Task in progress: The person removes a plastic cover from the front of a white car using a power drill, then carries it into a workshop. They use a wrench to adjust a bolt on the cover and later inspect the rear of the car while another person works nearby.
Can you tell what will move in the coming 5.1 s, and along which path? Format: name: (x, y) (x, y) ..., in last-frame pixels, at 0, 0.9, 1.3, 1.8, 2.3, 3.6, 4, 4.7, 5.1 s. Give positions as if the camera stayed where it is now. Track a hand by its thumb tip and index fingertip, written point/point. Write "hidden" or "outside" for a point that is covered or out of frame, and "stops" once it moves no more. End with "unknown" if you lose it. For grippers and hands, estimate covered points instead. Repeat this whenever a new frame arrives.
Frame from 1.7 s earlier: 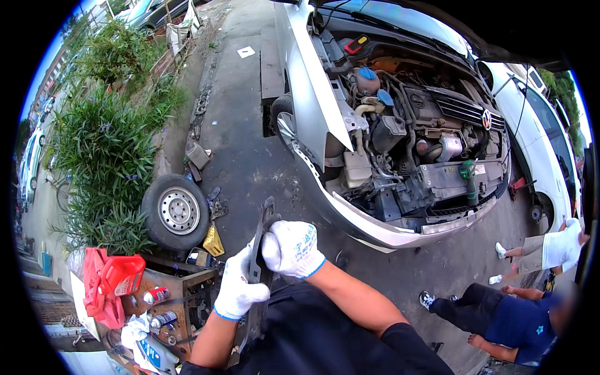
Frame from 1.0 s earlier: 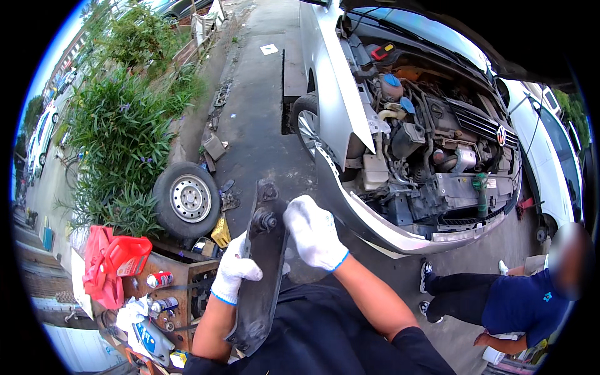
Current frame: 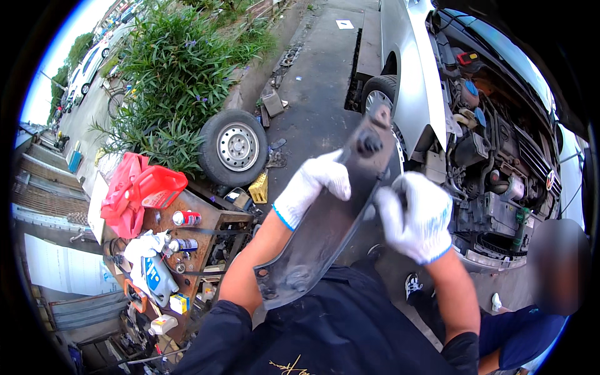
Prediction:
long black plastic cover: (323, 220) (312, 168) (359, 175) (348, 154) (351, 181) (329, 145) (336, 138) (300, 136) (306, 133)
small black rubber stopper: (369, 143) (314, 82) hidden hidden hidden hidden hidden (277, 64) (291, 59)
left hand: (347, 179)/(358, 164) (294, 119)/(340, 89) (335, 143)/(356, 142) (364, 172)/(354, 150) (345, 181)/(350, 170) (320, 199)/(335, 175) (328, 191)/(340, 167) (297, 201)/(336, 134) (300, 205)/(346, 140)
right hand: (379, 196)/(395, 196) (314, 265)/(323, 241) (378, 232)/(376, 213) (402, 207)/(377, 206) (369, 220)/(373, 203) (339, 256)/(349, 223) (337, 247)/(349, 210) (342, 241)/(346, 222) (339, 245)/(338, 221)

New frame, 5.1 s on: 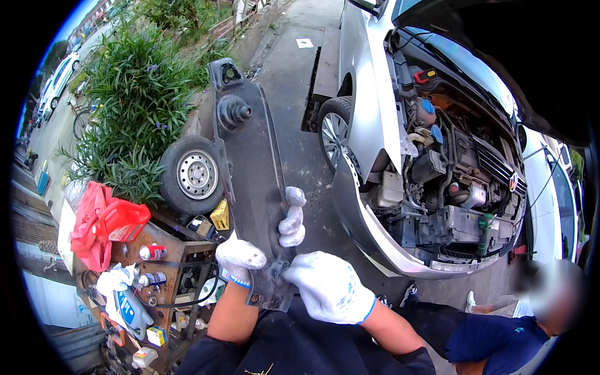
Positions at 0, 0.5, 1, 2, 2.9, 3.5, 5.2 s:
long black plastic cover: (254, 187) (248, 190) (261, 186) (317, 186) (274, 253) (336, 274) hidden
small black rubber stopper: (237, 112) (230, 118) (223, 118) (306, 136) hidden hidden hidden
left hand: (252, 263)/(293, 191) (233, 245)/(284, 179) (287, 260)/(287, 235) (309, 263)/(303, 234) (241, 237)/(250, 222) (306, 245)/(333, 212) outside
right hand: (294, 287)/(290, 266) (280, 281)/(293, 277) (302, 267)/(310, 259) (327, 270)/(332, 271) (299, 251)/(289, 248) (338, 304)/(347, 291) outside

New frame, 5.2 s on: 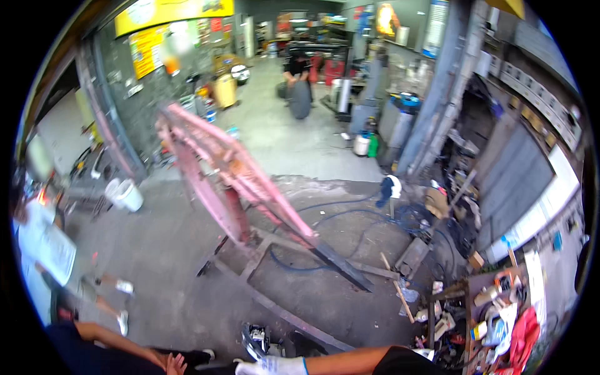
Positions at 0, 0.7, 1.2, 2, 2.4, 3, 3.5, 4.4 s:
long black plastic cover: hidden (145, 301) (93, 233) (75, 186) (72, 186) (61, 184) (55, 180) (48, 174)
left hand: outside (150, 305)/(142, 298) (100, 248)/(92, 240) (76, 185)/(77, 189) (71, 187)/(74, 190) (65, 184)/(64, 185) (58, 176)/(59, 178) (49, 176)/(49, 176)
right hand: outside/(243, 374) (139, 296)/(140, 290) (90, 232)/(92, 231) (75, 184)/(75, 184) (70, 186)/(71, 187) (59, 178)/(60, 181) (56, 169)/(55, 170) (47, 172)/(47, 172)

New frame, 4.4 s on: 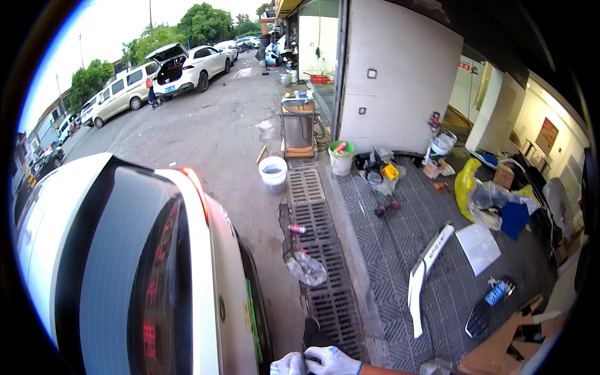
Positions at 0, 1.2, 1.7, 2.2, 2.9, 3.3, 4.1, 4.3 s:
long black plastic cover: (304, 364) (207, 131) (206, 100) (201, 81) (199, 68) (214, 60) (223, 55) (231, 52)
left hand: (301, 365)/(300, 355) (209, 130)/(204, 129) (204, 103)/(199, 99) (199, 82)/(201, 81) (199, 68)/(200, 70) (209, 63)/(210, 64) (222, 56)/(222, 57) (228, 53)/(229, 54)
right hand: (307, 362)/(306, 360) (224, 100)/(224, 102) (211, 95)/(211, 99) (203, 81)/(203, 82) (200, 68)/(201, 69) (212, 62)/(213, 63) (224, 55)/(224, 56) (232, 52)/(232, 53)

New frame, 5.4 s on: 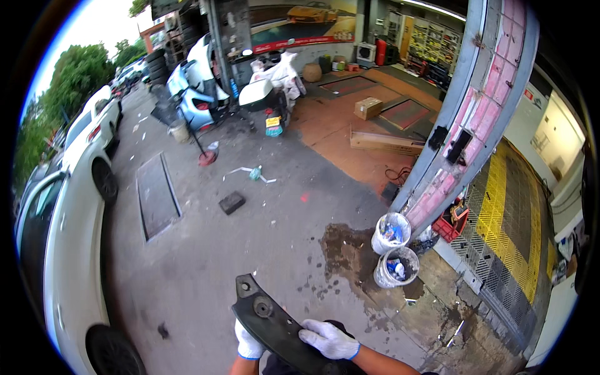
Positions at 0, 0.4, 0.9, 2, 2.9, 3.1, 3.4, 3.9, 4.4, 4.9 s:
long black plastic cover: (277, 333) (287, 174) (306, 92) (328, 47) (362, 38) (366, 38) (369, 36) (374, 33) (378, 34) (379, 34)
small black rubber stopper: hidden hidden hidden hidden (360, 37) (364, 37) (367, 36) (370, 36) (373, 34) hidden
left hand: (243, 309)/(258, 301) (264, 171)/(268, 170) (297, 89)/(298, 92) (325, 48)/(324, 48) (356, 35)/(359, 36) (363, 36)/(365, 38) (365, 35)/(367, 36) (368, 35)/(370, 35) (369, 33)/(372, 33) (376, 35)/(378, 37)
right hand: (299, 334)/(297, 334) (307, 152)/(307, 162) (315, 86)/(315, 92) (335, 44)/(334, 45) (364, 38)/(366, 40) (368, 38)/(369, 39) (372, 37)/(373, 37) (376, 34)/(378, 34) stops

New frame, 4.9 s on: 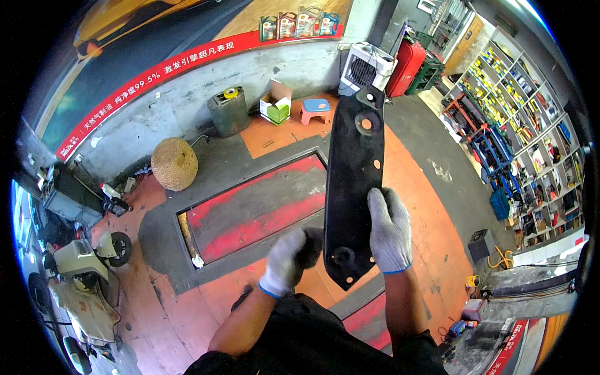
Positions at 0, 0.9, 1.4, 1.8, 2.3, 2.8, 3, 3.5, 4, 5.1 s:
long black plastic cover: (353, 187) (337, 266) (410, 260) (438, 196) (470, 160) (504, 155) (507, 154) (516, 144) (520, 139) (503, 131)
left hand: (298, 231)/(322, 233) (337, 332)/(323, 332) (399, 315)/(390, 318) (431, 220)/(433, 229) (478, 171)/(477, 178) (502, 164)/(500, 164) (505, 161)/(503, 162) (514, 145)/(513, 144) (520, 143)/(518, 145) (505, 130)/(507, 132)
right hand: (374, 191)/(369, 197) (336, 302)/(341, 298) (408, 281)/(393, 290) (437, 208)/(426, 217) (468, 170)/(459, 172) (506, 153)/(501, 161) (510, 152)/(505, 158) (517, 145)/(514, 144) (522, 140)/(520, 145) (506, 153)/(506, 152)

